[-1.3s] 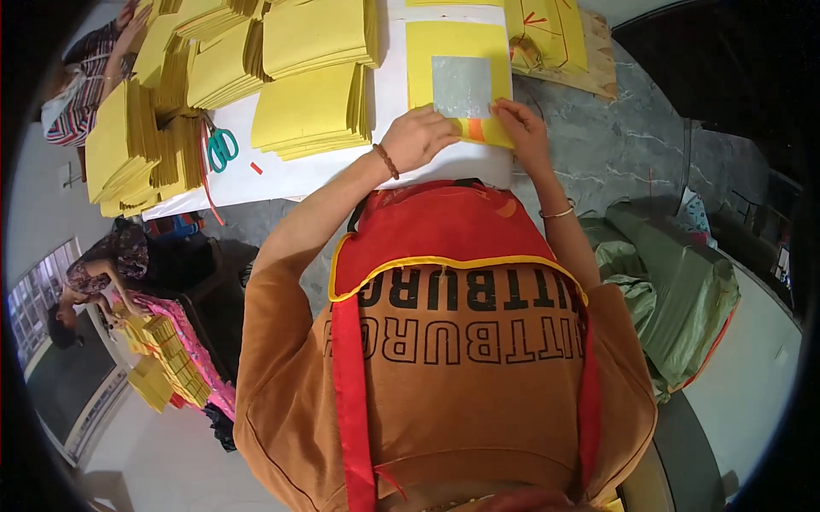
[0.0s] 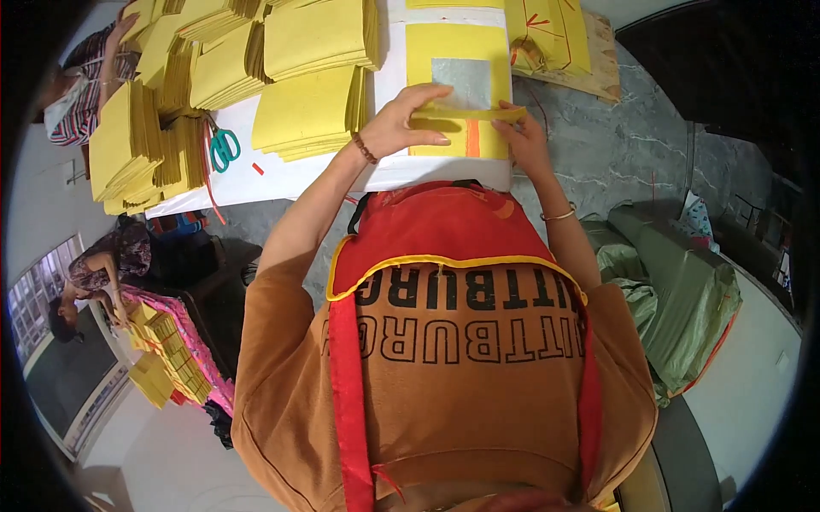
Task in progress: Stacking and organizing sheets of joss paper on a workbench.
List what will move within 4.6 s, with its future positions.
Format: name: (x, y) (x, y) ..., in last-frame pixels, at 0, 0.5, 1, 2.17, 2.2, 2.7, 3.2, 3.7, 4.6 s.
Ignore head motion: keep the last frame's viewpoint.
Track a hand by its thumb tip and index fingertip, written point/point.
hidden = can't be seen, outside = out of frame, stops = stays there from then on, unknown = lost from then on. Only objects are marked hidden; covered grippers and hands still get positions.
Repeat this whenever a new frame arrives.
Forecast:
yellow joss paper sheet with silver foil square: (460, 90) (459, 120) (462, 113) (455, 105) (454, 106) (454, 107) (473, 105) (307, 109) (304, 109)
left hand: (447, 129)/(449, 108) (427, 138)/(426, 132) (427, 106)/(416, 101) (468, 121)/(462, 86) (469, 124)/(463, 89) (463, 139)/(464, 102) (458, 125)/(476, 90) (293, 126)/(311, 97) (409, 159)/(428, 132)
right hand: (495, 122)/(497, 107) (500, 152)/(499, 140) (490, 125)/(493, 106) (484, 109)/(495, 90) (484, 109)/(495, 90) (469, 149)/(478, 115) (550, 110)/(538, 89) (535, 110)/(518, 99) (516, 123)/(514, 111)

